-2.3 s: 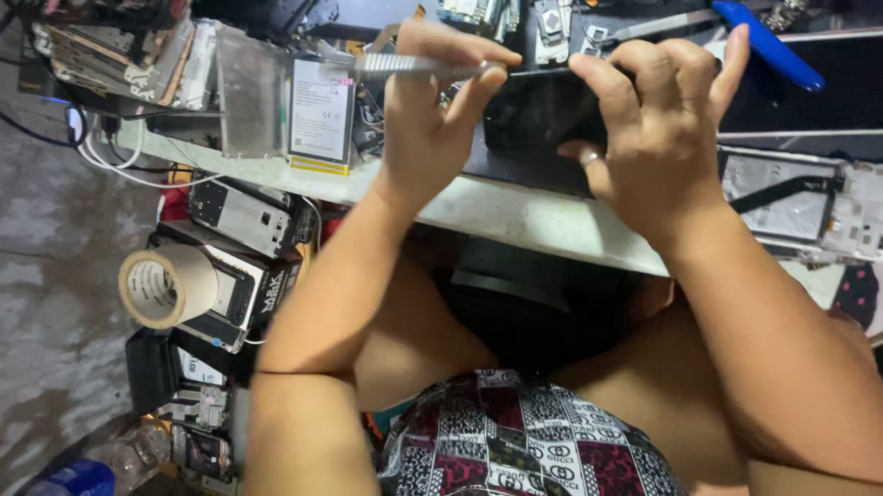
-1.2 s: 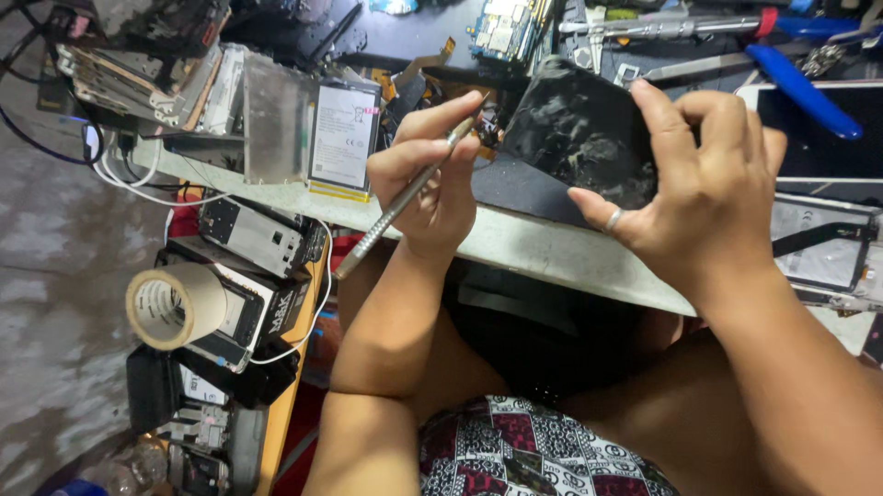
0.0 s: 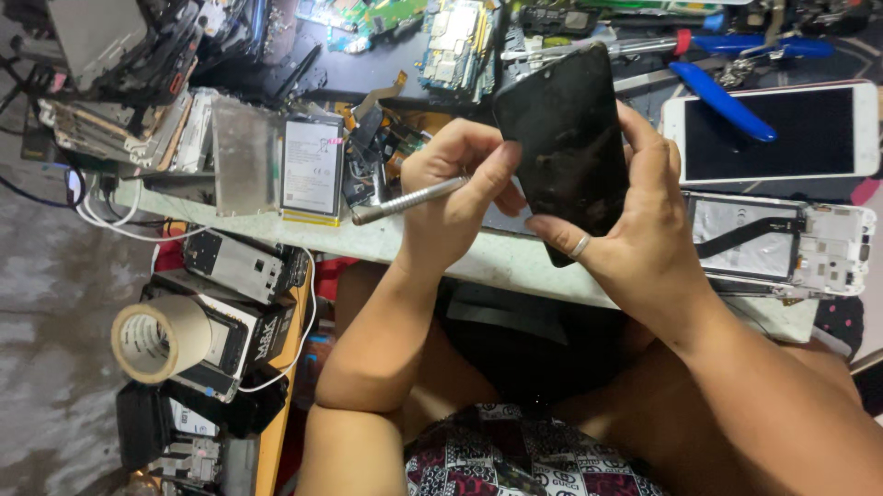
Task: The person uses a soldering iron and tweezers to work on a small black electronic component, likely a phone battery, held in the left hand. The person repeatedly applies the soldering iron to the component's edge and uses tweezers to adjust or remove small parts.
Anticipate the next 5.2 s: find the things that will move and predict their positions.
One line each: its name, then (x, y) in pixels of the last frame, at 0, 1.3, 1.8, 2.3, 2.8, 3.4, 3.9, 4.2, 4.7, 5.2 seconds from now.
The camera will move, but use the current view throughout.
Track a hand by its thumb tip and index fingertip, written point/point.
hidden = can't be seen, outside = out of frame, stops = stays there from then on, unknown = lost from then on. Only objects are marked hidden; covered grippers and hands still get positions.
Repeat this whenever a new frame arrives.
black smartphone screen: (566, 149) (612, 137) (613, 143) (609, 144) (610, 144) (608, 144) (610, 146) (611, 146) (616, 148) (602, 152)
silver pen-shaped precision knife: (421, 197) (459, 101) (468, 119) (467, 125) (473, 145) (457, 126) (457, 131) (455, 133) (471, 169) (449, 134)
left hand: (515, 151)/(510, 155) (551, 96)/(547, 74) (557, 97)/(557, 69) (558, 101)/(555, 75) (569, 102)/(560, 79) (558, 105)/(551, 77) (560, 104)/(554, 76) (560, 104)/(554, 76) (572, 115)/(560, 95) (556, 113)/(546, 95)
right hand: (530, 228)/(613, 111) (581, 220)/(678, 83) (582, 219)/(672, 86) (576, 220)/(666, 88) (575, 223)/(670, 89) (572, 224)/(671, 89) (570, 224)/(672, 91) (572, 222)/(674, 89) (582, 210)/(673, 94) (579, 211)/(660, 96)

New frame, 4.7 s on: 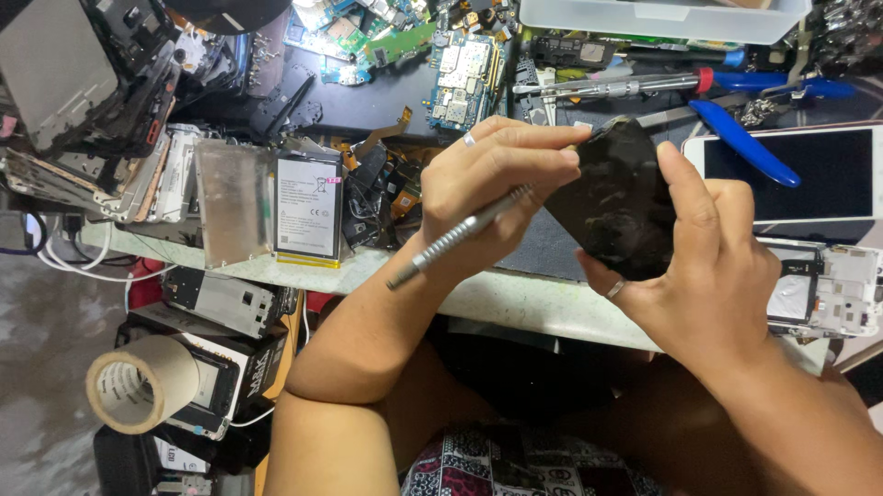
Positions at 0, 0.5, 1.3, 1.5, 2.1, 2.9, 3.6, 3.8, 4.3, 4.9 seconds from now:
black smartphone screen: (615, 200) (602, 203) (596, 205) (599, 204) (594, 207) (595, 204) (606, 192) (609, 190) (606, 192) (609, 206)
silver pen-shaped precision knife: (469, 229) (445, 191) (443, 151) (454, 182) (444, 165) (445, 161) (450, 171) stops
left hand: (573, 175)/(561, 159) (556, 170)/(546, 154) (544, 154)/(533, 148) (554, 161)/(547, 149) (548, 159)/(538, 144) (550, 158)/(536, 149) (550, 154)/(539, 146) (550, 153)/(539, 145) (552, 155)/(541, 143) (553, 164)/(546, 155)
right hand: (580, 256)/(675, 155) (577, 257)/(662, 156) (573, 255)/(657, 159) (572, 255)/(652, 158) (572, 257)/(653, 159) (569, 253)/(652, 159) (570, 257)/(664, 146) (570, 255)/(670, 144) (573, 256)/(666, 147) (590, 256)/(666, 158)

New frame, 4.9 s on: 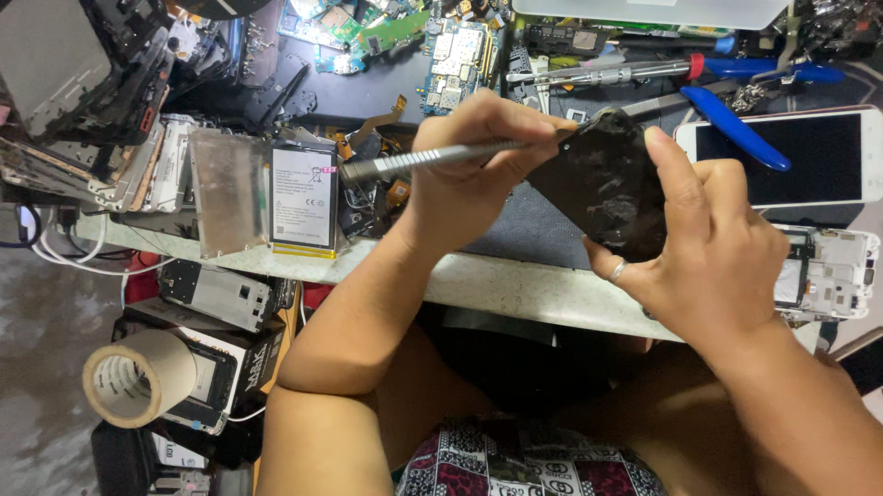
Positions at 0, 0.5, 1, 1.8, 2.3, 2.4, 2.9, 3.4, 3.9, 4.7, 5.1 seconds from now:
black smartphone screen: (607, 186) (618, 192) (622, 201) (614, 182) (620, 171) (620, 169) (614, 174) stops
silver pen-shaped precision knife: (444, 156) (446, 128) (442, 125) (445, 119) (446, 137) (444, 132) (468, 169) (470, 175) (462, 167) (445, 138) (456, 171)
left hand: (550, 143)/(542, 135) (548, 156)/(537, 143) (549, 163)/(532, 147) (539, 133)/(527, 113) (542, 132)/(537, 106) (547, 136)/(539, 117) (565, 146)/(552, 127) (566, 146)/(550, 131) (561, 147)/(547, 132) (544, 140)/(531, 131) (559, 147)/(538, 136)
right hand: (589, 238)/(664, 135) (630, 246)/(648, 148) (630, 255)/(655, 148) (598, 257)/(666, 127) (605, 240)/(682, 118) (604, 239)/(682, 116) (595, 238)/(671, 120) (592, 242)/(666, 123) (593, 238)/(666, 126) (600, 247)/(665, 129) (602, 237)/(666, 128)

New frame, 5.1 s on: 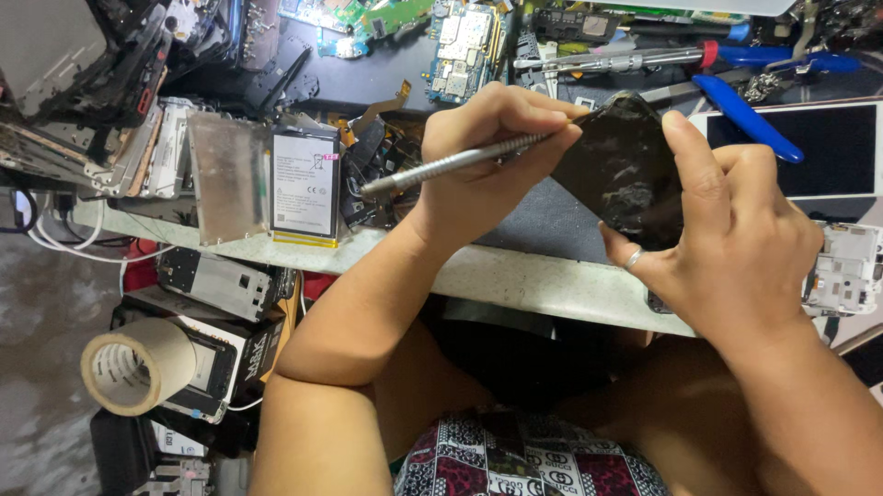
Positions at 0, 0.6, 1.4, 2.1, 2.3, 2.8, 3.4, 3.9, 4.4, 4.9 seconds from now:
black smartphone screen: (621, 171) (615, 176) (628, 181) (622, 182) (616, 177) (615, 179) (614, 178) (612, 180) (607, 180) (602, 181)
silver pen-shaped precision knife: (464, 160) (450, 112) (460, 114) (457, 112) (454, 115) (453, 107) (467, 134) (480, 163) (487, 185) (456, 117)
left hand: (569, 137)/(549, 125) (557, 129)/(542, 119) (566, 139)/(543, 127) (559, 138)/(537, 125) (556, 136)/(536, 125) (550, 132)/(532, 118) (574, 130)/(548, 124) (579, 137)/(549, 131) (575, 142)/(551, 137) (563, 127)/(542, 123)
right hand: (608, 230)/(679, 119) (610, 237)/(674, 126) (635, 243)/(669, 131) (618, 253)/(669, 128) (614, 245)/(665, 131) (612, 252)/(669, 127) (598, 245)/(666, 127) (592, 242)/(661, 130) (588, 235)/(651, 132) (583, 239)/(660, 135)

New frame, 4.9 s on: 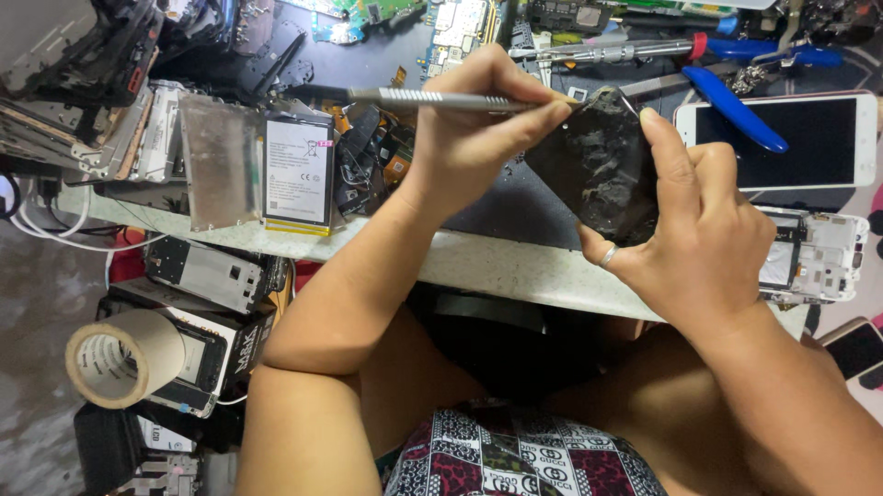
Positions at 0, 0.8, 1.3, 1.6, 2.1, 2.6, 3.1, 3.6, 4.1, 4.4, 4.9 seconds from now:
black smartphone screen: (599, 165) (603, 172) (597, 186) (601, 189) (595, 160) (596, 170) (598, 182) (601, 178) (601, 167) (584, 155) (569, 181)
silver pen-shaped precision knife: (455, 101) (444, 73) (447, 74) (454, 73) (437, 85) (437, 78) (442, 78) (450, 81) (440, 73) (417, 60) (440, 93)
left hand: (561, 110)/(540, 107) (540, 115)/(525, 99) (532, 142)/(517, 123) (531, 144)/(519, 124) (542, 111)/(521, 98) (537, 118)/(520, 102) (533, 139)/(517, 122) (542, 139)/(524, 117) (532, 120)/(520, 102) (532, 109)/(511, 91) (555, 135)/(533, 117)
right hand: (580, 225)/(655, 116) (606, 231)/(648, 117) (621, 233)/(624, 138) (626, 236)/(622, 140) (591, 222)/(646, 104) (604, 234)/(637, 113) (625, 233)/(619, 136) (626, 232)/(625, 132) (607, 232)/(636, 113) (585, 209)/(624, 105) (521, 227)/(614, 109)

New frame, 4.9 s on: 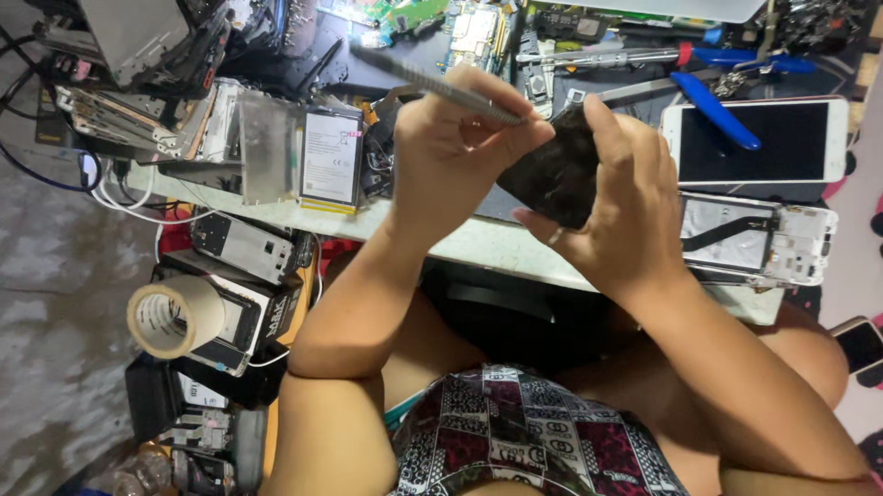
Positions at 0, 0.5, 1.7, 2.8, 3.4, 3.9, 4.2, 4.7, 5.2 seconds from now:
black smartphone screen: (557, 171) (545, 178) (546, 186) (513, 200) (497, 201) (487, 200) (485, 207) stops
silver pen-shaped precision knife: (444, 90) (421, 166) (421, 221) (369, 117) (385, 93) (375, 127) (384, 122) (403, 119) (434, 117)
left hand: (544, 128)/(525, 112) (518, 161)/(487, 149) (518, 182)/(477, 179) (488, 163)/(458, 149) (476, 158)/(456, 148) (448, 152)/(432, 143) (455, 156)/(438, 151) (454, 154)/(439, 141) (461, 150)/(459, 125)
right hand: (516, 215)/(594, 105) (479, 216)/(565, 111) (480, 210)/(560, 129) (460, 224)/(516, 137) (461, 231)/(494, 136) (460, 237)/(479, 141) (461, 243)/(472, 148) (464, 243)/(470, 151) (463, 246)/(459, 157)

